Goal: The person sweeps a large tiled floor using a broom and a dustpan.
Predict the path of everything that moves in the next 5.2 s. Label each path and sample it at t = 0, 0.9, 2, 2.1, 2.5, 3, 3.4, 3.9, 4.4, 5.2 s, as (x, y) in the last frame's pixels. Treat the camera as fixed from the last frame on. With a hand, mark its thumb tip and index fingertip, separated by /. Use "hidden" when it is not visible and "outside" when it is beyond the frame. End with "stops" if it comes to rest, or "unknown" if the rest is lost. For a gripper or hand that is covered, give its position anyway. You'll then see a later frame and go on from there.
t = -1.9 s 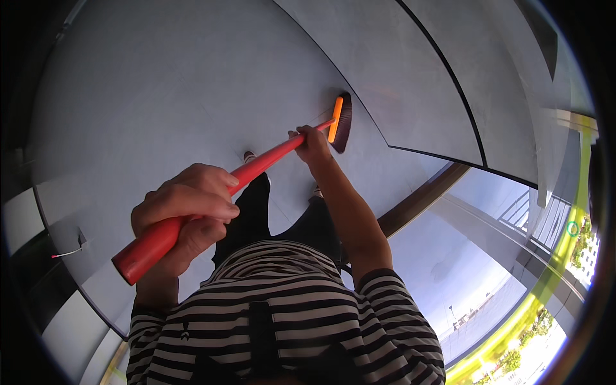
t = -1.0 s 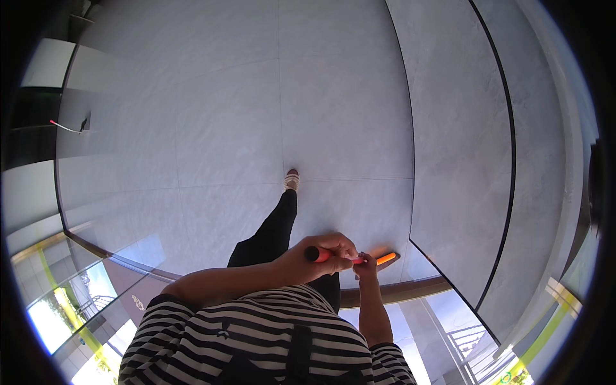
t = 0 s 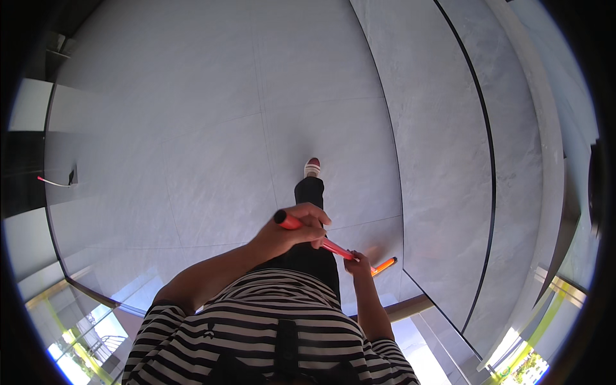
red-handled broom with orange head: (339, 250) (281, 41) (194, 32) (183, 35) (305, 113) (326, 28) outside (354, 17) outside (356, 5)
right hand: (354, 251)/(353, 250) (279, 64)/(274, 67) (205, 53)/(204, 56) (213, 59)/(211, 62) (332, 151)/(332, 151) (341, 68)/(340, 67) outside (364, 44)/(364, 44) outside (370, 41)/(369, 41)

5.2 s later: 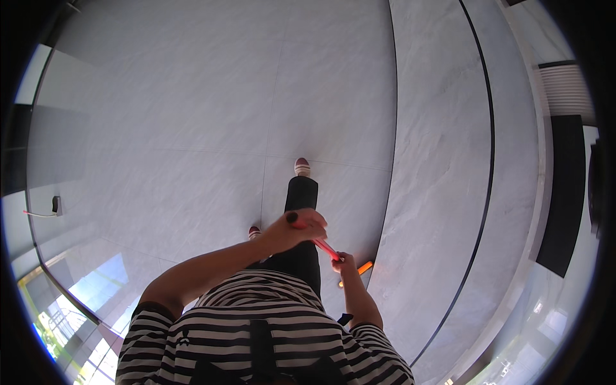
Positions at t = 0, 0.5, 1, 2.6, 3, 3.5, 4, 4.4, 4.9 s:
red-handled broom with orange head: (329, 250) (375, 81) (298, 60) (188, 258) (296, 266) (279, 160) (208, 31) (222, 190) (165, 137)
left hand: (322, 230)/(325, 224) (361, 20)/(368, 21) unknown
right hand: (339, 251)/(338, 251) (370, 103)/(372, 103) (280, 54)/(275, 58) (266, 184)/(280, 216) (292, 258)/(261, 244) (277, 53)/(269, 59) unknown

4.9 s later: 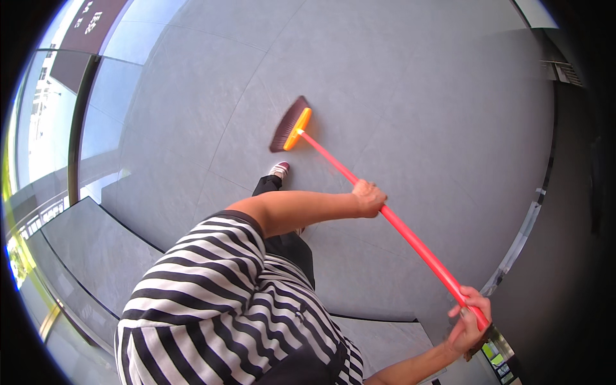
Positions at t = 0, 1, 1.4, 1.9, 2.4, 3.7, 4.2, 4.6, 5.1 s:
red-handled broom with orange head: (354, 180) (339, 118) (495, 193) (390, 83) (429, 50) (473, 41) outside outside outside
left hand: (366, 203)/(367, 200) (311, 120)/(309, 115) (472, 191)/(474, 191) (360, 93)/(359, 87) (404, 68)/(404, 65) (453, 52)/(452, 49) (484, 32)/(483, 29) outside (487, 17)/(488, 19)
right hand: (460, 302)/(462, 294) (420, 168)/(418, 165) (537, 268)/(540, 263) (490, 155)/(489, 148) (521, 83)/(517, 79) (538, 71)/(536, 70) unknown

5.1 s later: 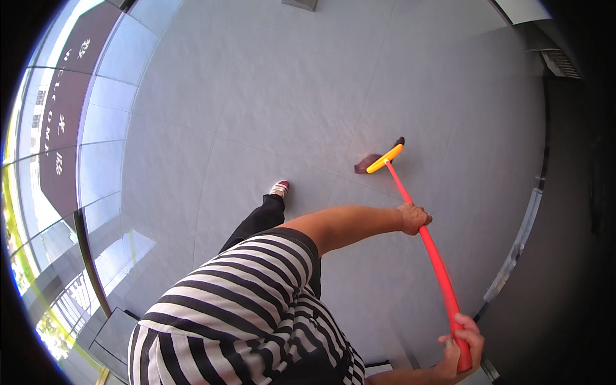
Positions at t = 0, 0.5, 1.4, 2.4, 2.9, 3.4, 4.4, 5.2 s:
red-handled broom with orange head: (427, 241) (330, 173) (492, 139) (428, 40) (437, 20) (390, 4) (443, 18) outside
gray long-handled dustpan with pink grip: (300, 4) (300, 4) (300, 4) (300, 4) (300, 4) (300, 4) (300, 4) outside
left hand: (418, 231)/(422, 227) (312, 170)/(313, 163) (486, 178)/(488, 175) (409, 62)/(409, 61) (454, 59)/(453, 56) (366, 25)/(365, 24) outside unknown
right hand: (459, 344)/(464, 336) (433, 257)/(432, 248) (574, 229)/(571, 231) (518, 60)/(515, 59) (567, 73)/(563, 73) (464, 16)/(463, 15) (462, 27)/(457, 29) outside

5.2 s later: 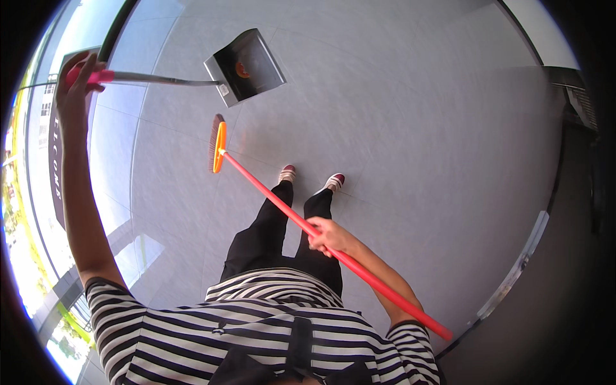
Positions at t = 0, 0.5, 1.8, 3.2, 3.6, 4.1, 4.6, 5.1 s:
red-handled broom with orange head: (295, 217) (437, 218) (458, 193) (465, 156) (350, 35) (343, 12) (448, 92) outside
gray long-handled dustpan with pink grip: (241, 69) (222, 117) (249, 131) (260, 111) (261, 107) (251, 109) (249, 110) (260, 108)
left hand: (92, 63)/(87, 54) (107, 158)/(108, 153) (188, 153)/(185, 159) (219, 113)/(213, 112) (234, 117)/(226, 111) (225, 141)/(221, 131) (225, 137)/(225, 121) (235, 93)/(227, 87)
right hand: (313, 245)/(305, 228) (445, 243)/(442, 232) (464, 214)/(462, 202) (477, 190)/(475, 176) (367, 47)/(358, 45) (356, 19)/(352, 21) (462, 109)/(458, 105) outside

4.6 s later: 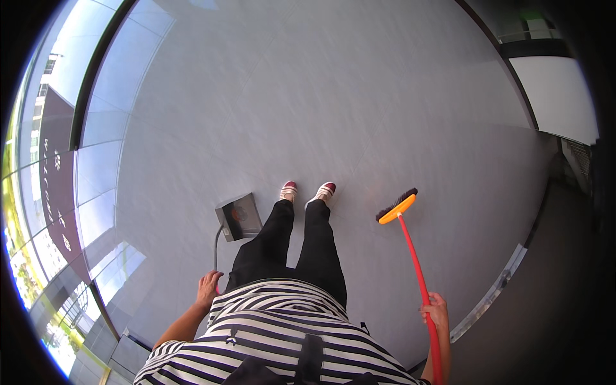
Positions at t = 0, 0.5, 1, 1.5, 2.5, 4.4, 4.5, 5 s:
red-handled broom with orange head: (422, 279) (319, 117) (452, 214) (453, 182) (486, 200) (487, 63) (480, 56) (556, 189)
gray long-handled dustpan with pink grip: (237, 218) (251, 228) stops
left hand: (225, 291)/(221, 275) (229, 270)/(220, 258) (259, 240)/(250, 226) (301, 168)/(296, 152) (357, 79)/(358, 69) (453, 55)/(457, 55) (444, 47)/(447, 49) (531, 200)/(530, 202)
right hand: (422, 307)/(425, 293) (336, 137)/(330, 128) (459, 236)/(456, 226) (462, 216)/(458, 199) (487, 217)/(487, 210) (527, 122)/(528, 120) (521, 99)/(521, 98) unknown

